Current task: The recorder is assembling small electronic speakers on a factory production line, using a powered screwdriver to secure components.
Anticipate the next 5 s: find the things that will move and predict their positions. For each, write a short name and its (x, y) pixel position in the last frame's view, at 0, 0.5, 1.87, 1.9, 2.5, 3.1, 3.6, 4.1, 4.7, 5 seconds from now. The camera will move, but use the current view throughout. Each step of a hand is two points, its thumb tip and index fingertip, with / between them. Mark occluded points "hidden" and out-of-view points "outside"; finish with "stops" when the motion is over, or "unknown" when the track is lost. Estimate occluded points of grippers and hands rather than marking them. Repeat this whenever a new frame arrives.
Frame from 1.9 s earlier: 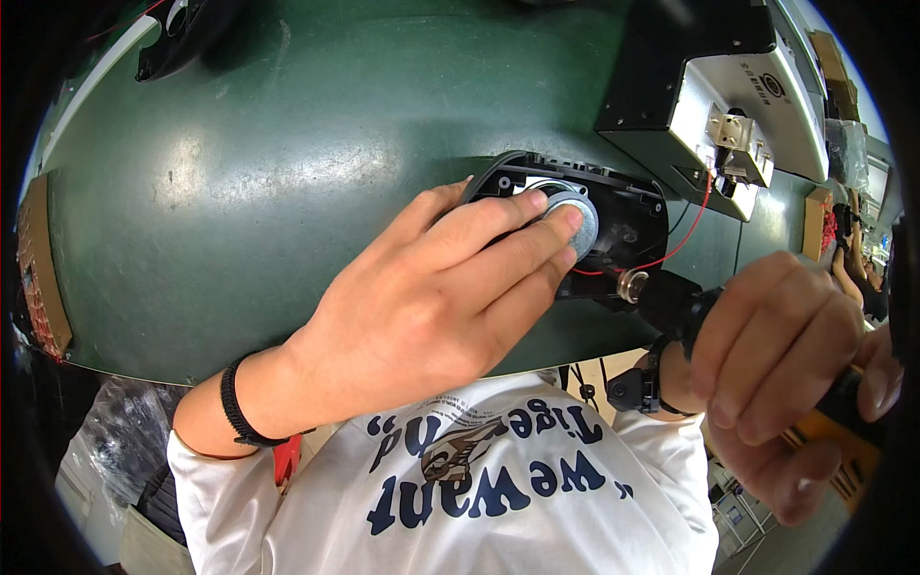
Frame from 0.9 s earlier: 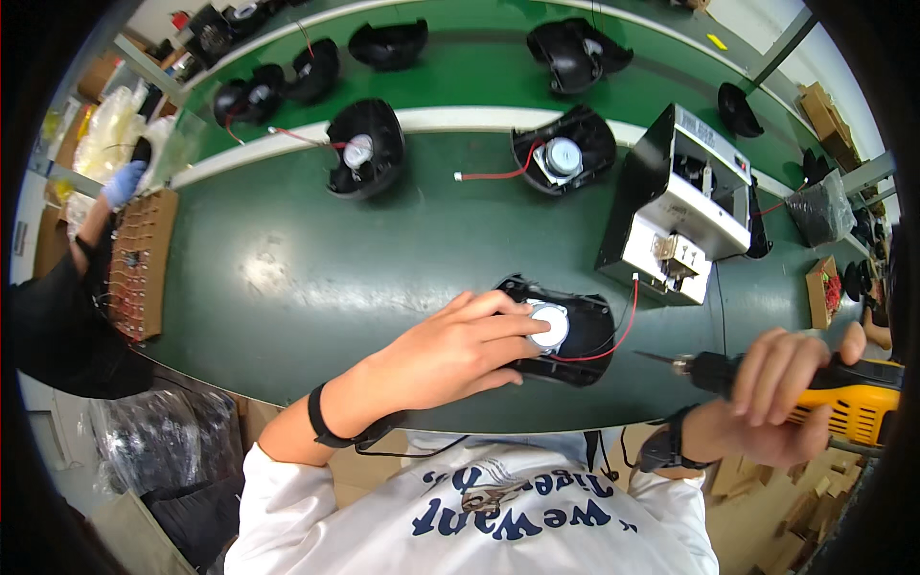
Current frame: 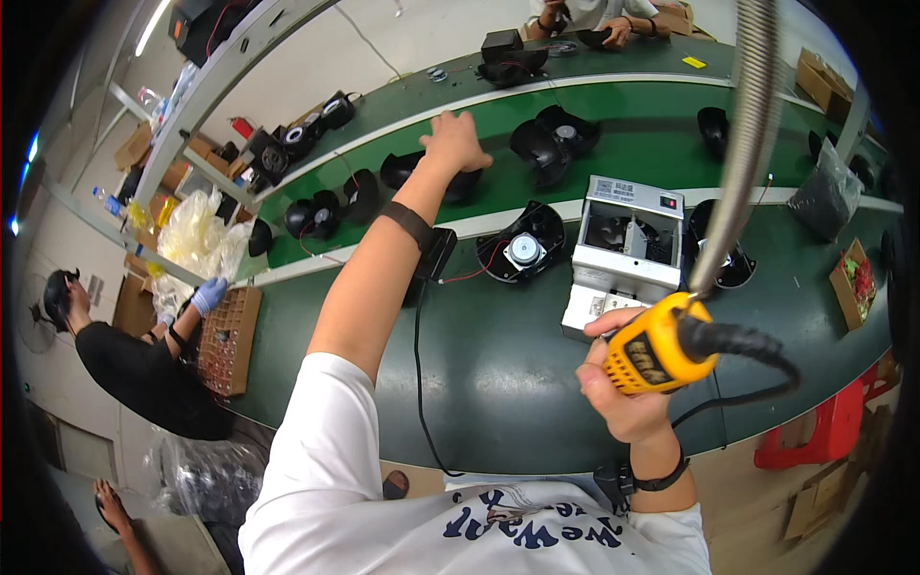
yellow electric screwdriver: (650, 348) (594, 353) (730, 334) (728, 334) (690, 356) (659, 366) (718, 363) (579, 356) (566, 348) (556, 344)
black speaker housing with red wire: (571, 131) (583, 134) (503, 255) (497, 276) (504, 375) (509, 385) (534, 380) stops
left hand: (504, 166)/(477, 129) (604, 158)/(552, 106) (497, 299)/(532, 188) (491, 317)/(526, 210) (481, 391)/(521, 335) (484, 442)/(521, 389) (505, 418)/(520, 400) (510, 418)/(513, 405) (516, 417)/(517, 407) (519, 417)/(524, 408)
right hand: (586, 369)/(602, 329) (560, 389)/(579, 329) (667, 350)/(682, 282) (674, 346)/(687, 278) (693, 354)/(692, 280) (691, 369)/(670, 307) (749, 347)/(744, 400) (587, 311)/(587, 384) (569, 366)/(559, 367) (552, 400)/(548, 329)

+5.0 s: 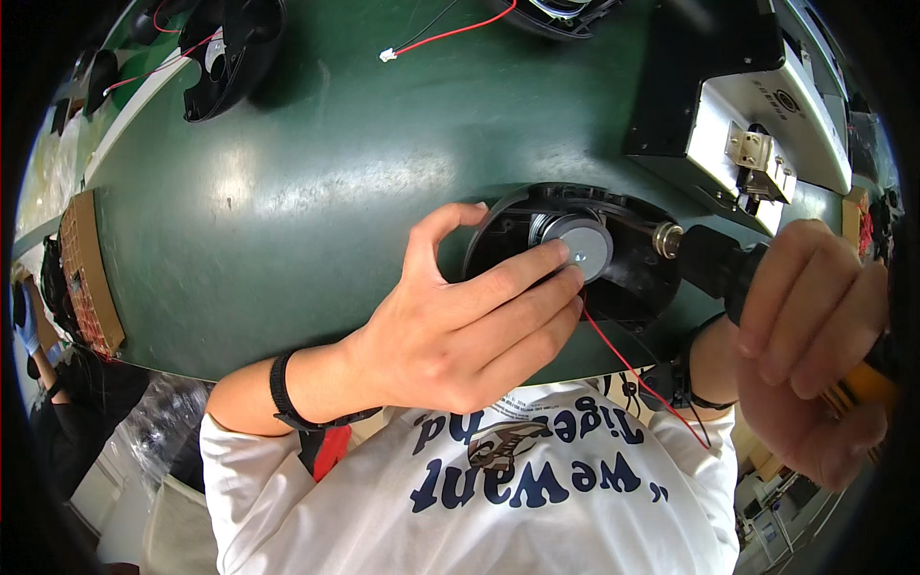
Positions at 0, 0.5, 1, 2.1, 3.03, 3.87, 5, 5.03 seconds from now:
yellow electric screwdriver: (812, 323) (810, 314) (802, 328) (807, 332) (811, 341) (818, 323) (831, 374) (835, 391)
black speaker housing with red wire: (574, 253) (571, 246) (572, 253) (576, 250) (575, 254) (569, 245) (593, 273) (598, 280)
left hand: (543, 320)/(555, 305) (536, 319)/(552, 301) (534, 325)/(556, 305) (529, 322)/(557, 295) (525, 322)/(569, 284) (519, 309)/(552, 282) (526, 324)/(572, 304) (533, 332)/(579, 315)
right hand: (768, 458)/(865, 342) (776, 419)/(804, 396) unknown

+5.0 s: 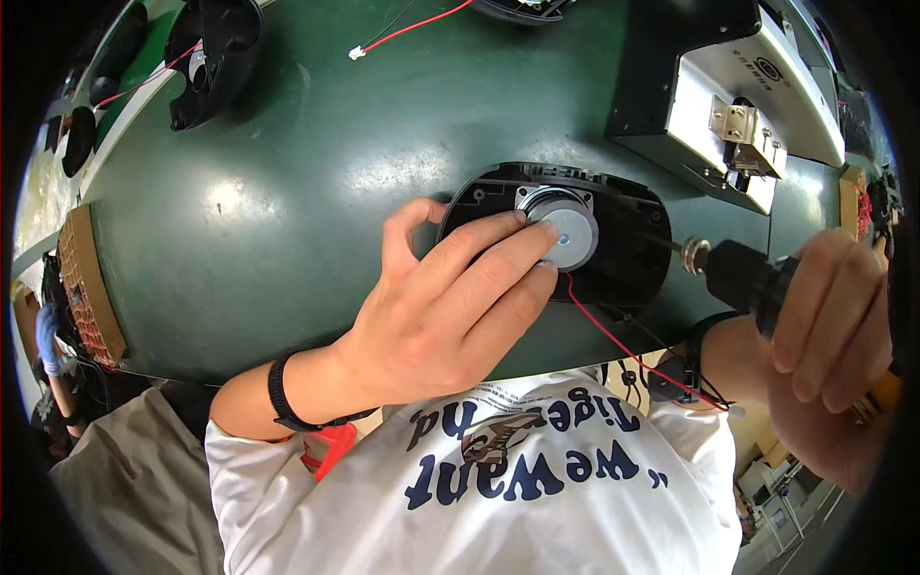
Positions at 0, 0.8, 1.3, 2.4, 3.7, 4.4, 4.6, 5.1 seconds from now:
yellow electric screwdriver: (822, 323) (600, 219) (662, 228) hidden (798, 274) (679, 197) (688, 211) (686, 253)
black speaker housing with red wire: (556, 237) (524, 205) (526, 208) (517, 198) (544, 207) (545, 202) stops
left hand: (497, 296)/(536, 272) (481, 268)/(508, 242) (479, 265)/(513, 243) (476, 268)/(519, 224) (511, 262)/(535, 236) (521, 258)/(540, 229) (519, 258)/(539, 230) (524, 265)/(543, 232)

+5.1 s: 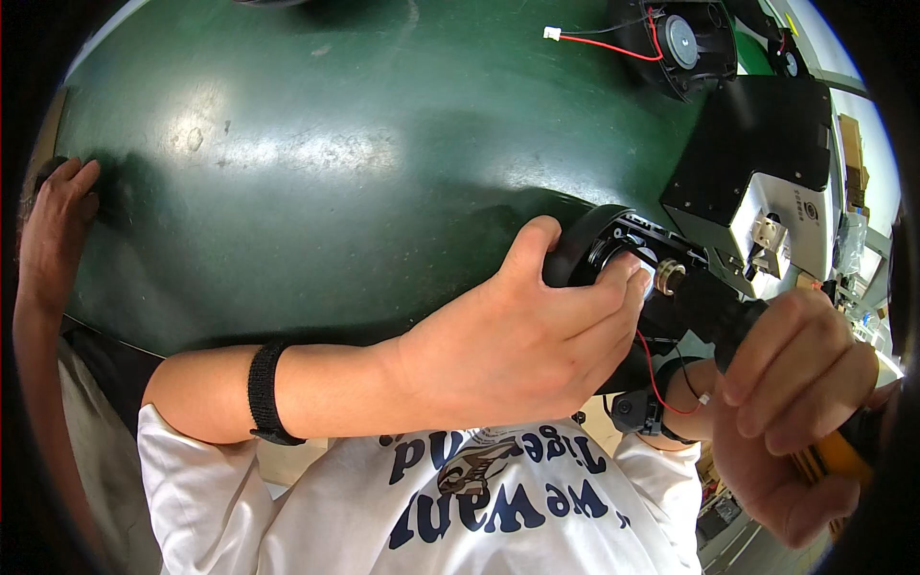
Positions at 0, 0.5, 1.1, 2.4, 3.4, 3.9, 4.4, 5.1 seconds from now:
yellow electric screwdriver: (788, 388) (797, 374) (820, 376) (801, 426) (781, 408) (773, 424) (782, 435) (830, 476)
black speaker housing with red wire: (627, 280) (628, 279) (619, 268) (601, 272) (604, 272) (608, 273) (609, 271) (812, 270)
left hand: (583, 331)/(610, 306) (583, 340)/(606, 310) (585, 338)/(611, 311) (545, 320)/(601, 300) (552, 323)/(604, 303) (558, 322)/(611, 305) (557, 321)/(607, 302) (626, 282)/(772, 190)

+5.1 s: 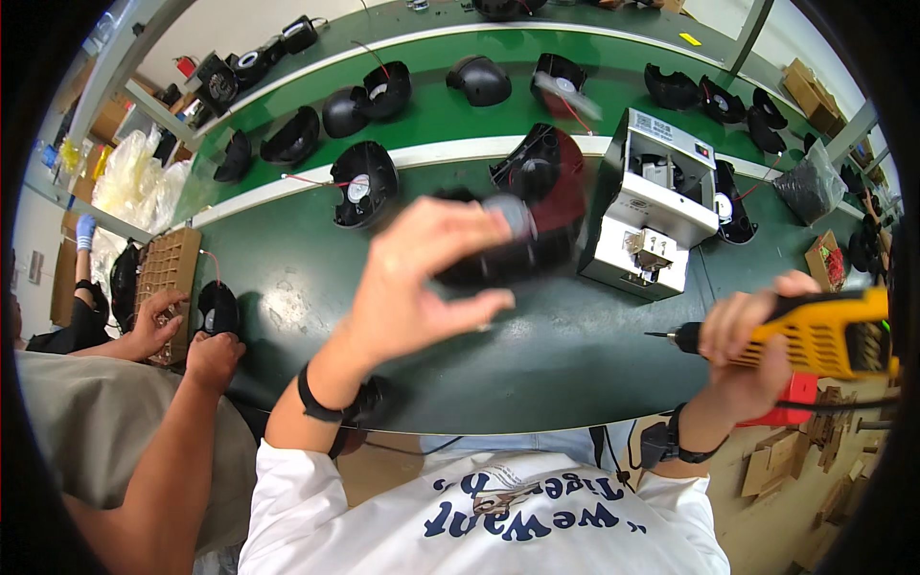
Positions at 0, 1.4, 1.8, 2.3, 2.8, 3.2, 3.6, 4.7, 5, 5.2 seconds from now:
yellow electric screwdriver: (798, 333) (701, 315) (706, 308) (726, 303) (734, 311) (723, 318) (711, 309) hidden hidden hidden
black speaker housing with red wire: (503, 239) (671, 93) (671, 93) (671, 93) hidden hidden hidden hidden hidden hidden
black speaker housing with red wire: (559, 82) (560, 79) (587, 80) (562, 55) (532, 323) stops
left hand: (497, 294)/(505, 229) (578, 102)/(532, 54) (609, 116)/(558, 80) (535, 100)/(544, 32) (481, 363)/(532, 276) (502, 389)/(537, 265) (510, 359)/(541, 278) (511, 383)/(523, 357) (519, 375)/(533, 360) (520, 377)/(534, 358)
right hand: (779, 347)/(782, 262) (622, 331)/(645, 282) (626, 320)/(652, 274) (665, 308)/(679, 270) (739, 310)/(726, 232) (752, 326)/(739, 236) (758, 336)/(732, 261) unknown

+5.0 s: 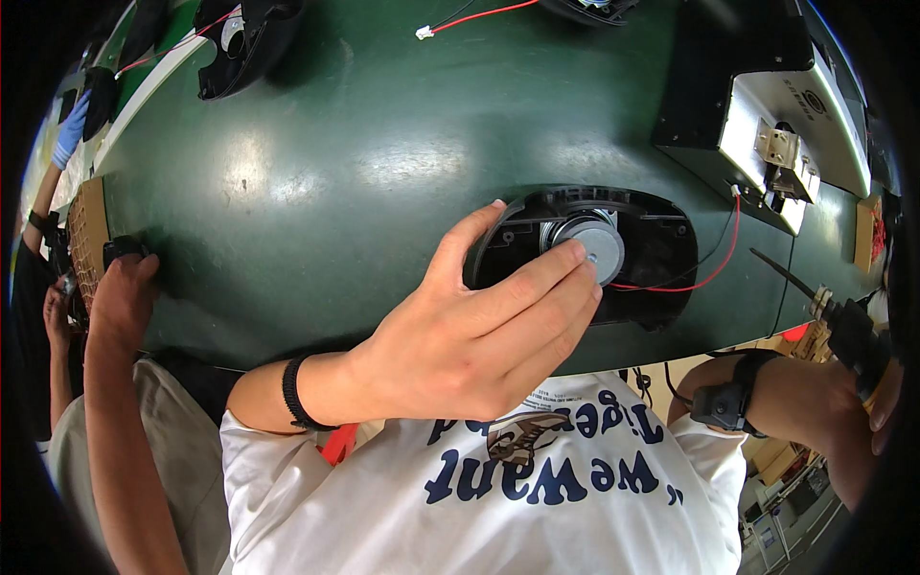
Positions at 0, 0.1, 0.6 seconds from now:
black speaker housing with red wire: (582, 256) (581, 253) (602, 252)

